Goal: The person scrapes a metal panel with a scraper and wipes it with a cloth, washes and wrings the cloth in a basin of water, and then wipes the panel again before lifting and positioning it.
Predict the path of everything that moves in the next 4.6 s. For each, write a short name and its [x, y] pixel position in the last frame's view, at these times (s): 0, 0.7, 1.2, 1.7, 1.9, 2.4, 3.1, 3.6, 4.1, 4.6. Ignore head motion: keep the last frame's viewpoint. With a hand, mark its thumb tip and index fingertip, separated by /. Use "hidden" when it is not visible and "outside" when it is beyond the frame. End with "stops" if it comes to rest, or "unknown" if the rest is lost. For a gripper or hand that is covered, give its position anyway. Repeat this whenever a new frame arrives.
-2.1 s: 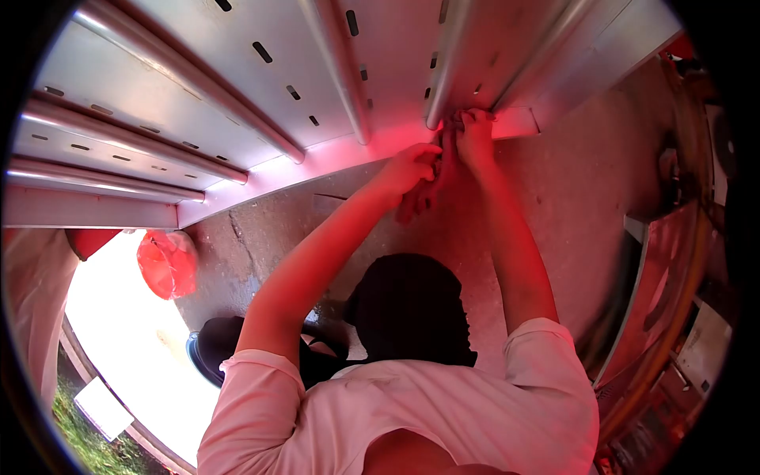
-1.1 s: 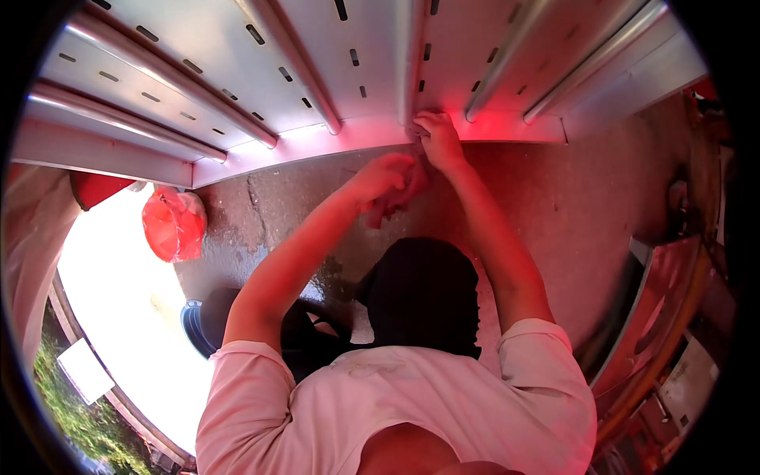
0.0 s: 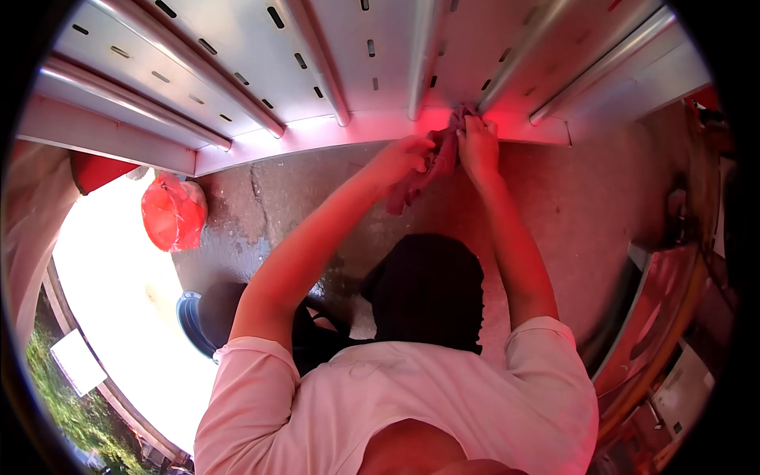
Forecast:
purple cloth: [435, 164] [409, 181] [372, 185] [370, 177] [360, 166] [351, 183] [357, 182] [433, 140] [416, 150] [363, 181]
left hand: [421, 168]/[433, 148] [407, 180]/[420, 160] [366, 180]/[381, 160] [356, 173]/[372, 150] [344, 160]/[360, 136] [330, 196]/[348, 173] [357, 168]/[366, 149] [397, 135]/[403, 119] [394, 149]/[393, 138] [373, 174]/[382, 164]
right hand: [459, 133]/[464, 120] [424, 135]/[419, 124] [393, 143]/[393, 131] [399, 137]/[398, 128] [385, 122]/[383, 118] [369, 142]/[355, 133] [378, 134]/[370, 125] [462, 129]/[466, 114] [447, 122]/[447, 107] [390, 140]/[384, 119]

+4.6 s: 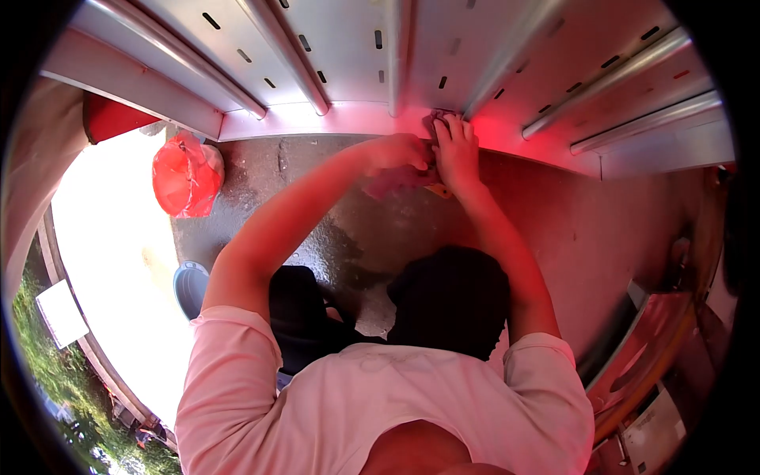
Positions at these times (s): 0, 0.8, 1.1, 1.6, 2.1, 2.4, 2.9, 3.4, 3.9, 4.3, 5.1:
purple cloth: [410, 178] [337, 169] [322, 184] [286, 184] [256, 197] [238, 181] [233, 190] [246, 166] [266, 163] [268, 164] [344, 147]
left hand: [426, 174]/[434, 165] [330, 154]/[346, 146] [312, 170]/[328, 164] [266, 173]/[285, 155] [237, 183]/[255, 179] [215, 173]/[224, 172] [217, 184]/[232, 176] [237, 173]/[251, 160] [249, 161]/[264, 150] [250, 162]/[265, 151] [312, 157]/[313, 132]
right hand: [442, 141]/[442, 119] [348, 125]/[341, 109] [347, 152]/[329, 143] [294, 130]/[288, 122] [255, 151]/[243, 140] [239, 136]/[233, 124] [226, 145]/[215, 145] [256, 121]/[243, 112] [289, 129]/[283, 120] [287, 122]/[289, 115] [377, 132]/[373, 117]

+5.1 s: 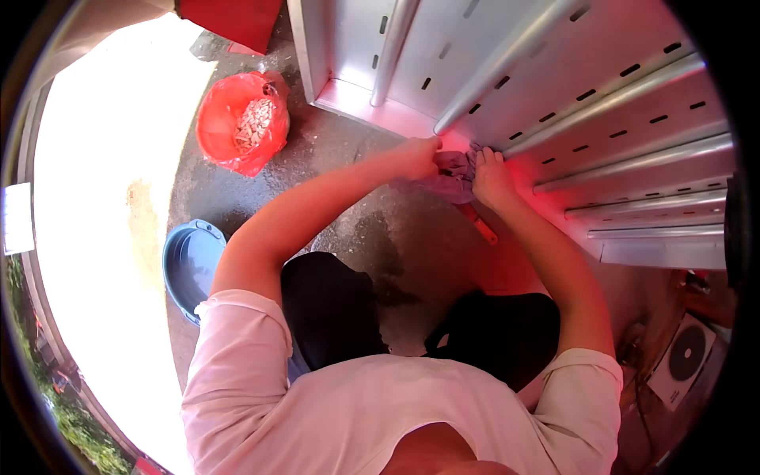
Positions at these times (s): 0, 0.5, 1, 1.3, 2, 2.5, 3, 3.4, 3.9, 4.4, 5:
purple cloth: [454, 175] [466, 186] [493, 225] [492, 223] [461, 225] [510, 217] [524, 216] [524, 221] [458, 206] [501, 268] [491, 246]
left hand: [432, 171]/[436, 149] [463, 180]/[456, 174] [499, 215]/[508, 211] [499, 211]/[509, 205] [471, 218]/[482, 220] [506, 208]/[513, 200] [530, 222]/[536, 209] [532, 232]/[539, 221] [468, 208]/[470, 196] [429, 141]/[436, 143] [514, 210]/[506, 216]
right hand: [481, 173]/[481, 159] [481, 176]/[477, 158] [512, 198]/[512, 174] [518, 198]/[511, 174] [480, 204]/[475, 191] [542, 212]/[541, 200] [541, 210]/[540, 198] [542, 218]/[542, 203] [480, 194]/[468, 176] [503, 301]/[473, 284] [534, 179]/[503, 166]

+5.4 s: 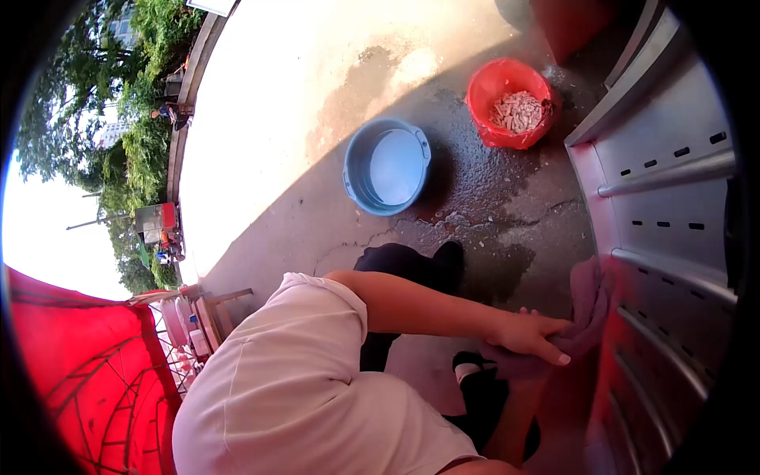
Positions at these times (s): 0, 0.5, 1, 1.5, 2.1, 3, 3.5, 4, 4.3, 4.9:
purple cloth: [570, 327] [467, 363] [254, 463] [146, 456] [116, 435] [118, 414] [140, 409] [145, 408] [141, 414] [126, 425]
left hand: [566, 364]/[570, 342] [459, 371]/[459, 355] unknown
right hand: [558, 341]/[553, 318] [481, 378]/[471, 354] outside/[266, 464] [141, 459]/[157, 456] [100, 415]/[104, 406] unknown

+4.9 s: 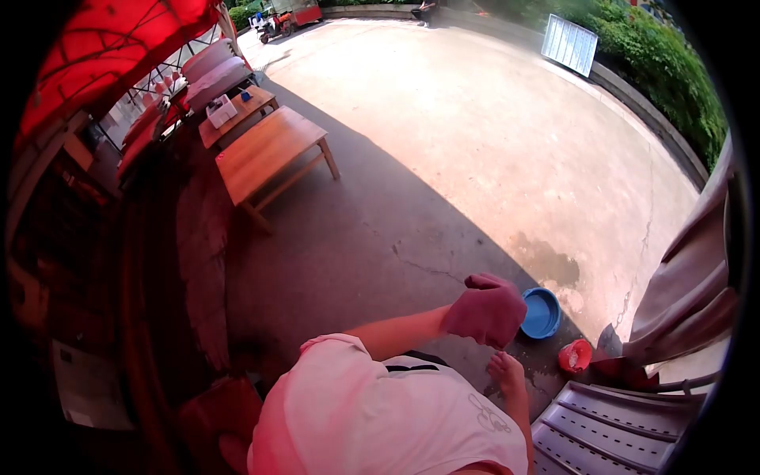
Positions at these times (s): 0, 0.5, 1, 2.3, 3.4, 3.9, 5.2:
purple cloth: [487, 312] [520, 346] [539, 349] [557, 355] [534, 303] [558, 301] [537, 315]
left hand: [500, 289]/[515, 302] [513, 315]/[520, 324] [491, 318]/[490, 324] [480, 320]/[480, 306] [534, 319]/[544, 319] [547, 290]/[553, 277] [535, 307]/[539, 304]
right hand: [506, 352]/[499, 351] [563, 371]/[553, 351] [533, 344]/[536, 327] [568, 336]/[575, 334] [521, 336]/[498, 334] [576, 317]/[575, 316] [536, 318]/[540, 321]

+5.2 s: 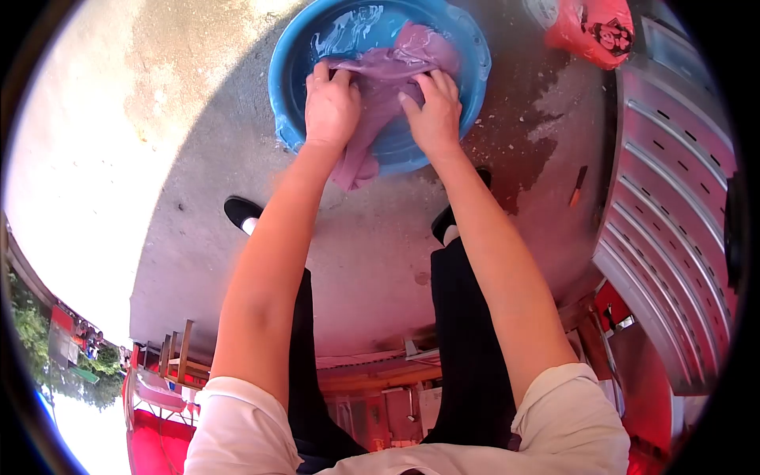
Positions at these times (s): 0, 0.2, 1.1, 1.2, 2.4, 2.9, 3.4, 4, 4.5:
purple cloth: [386, 93] [381, 82] [406, 118] [398, 102] [384, 194] [373, 81] [396, 157] [479, 190] [397, 215]
left hand: [350, 91]/[342, 66] [349, 82]/[324, 79] [255, 187]/[226, 159] [285, 151]/[237, 101] [340, 307]/[329, 308] [360, 111]/[365, 87] [360, 82]/[407, 94] [429, 294]/[540, 191] [428, 270]/[441, 246]
right hand: [401, 101]/[416, 80] [393, 98]/[396, 105] [571, 167]/[565, 139] [533, 133]/[524, 112] [531, 239]/[545, 229] [394, 96]/[384, 64] [425, 292]/[434, 284] [511, 107]/[434, 62] [368, 77]/[365, 89]

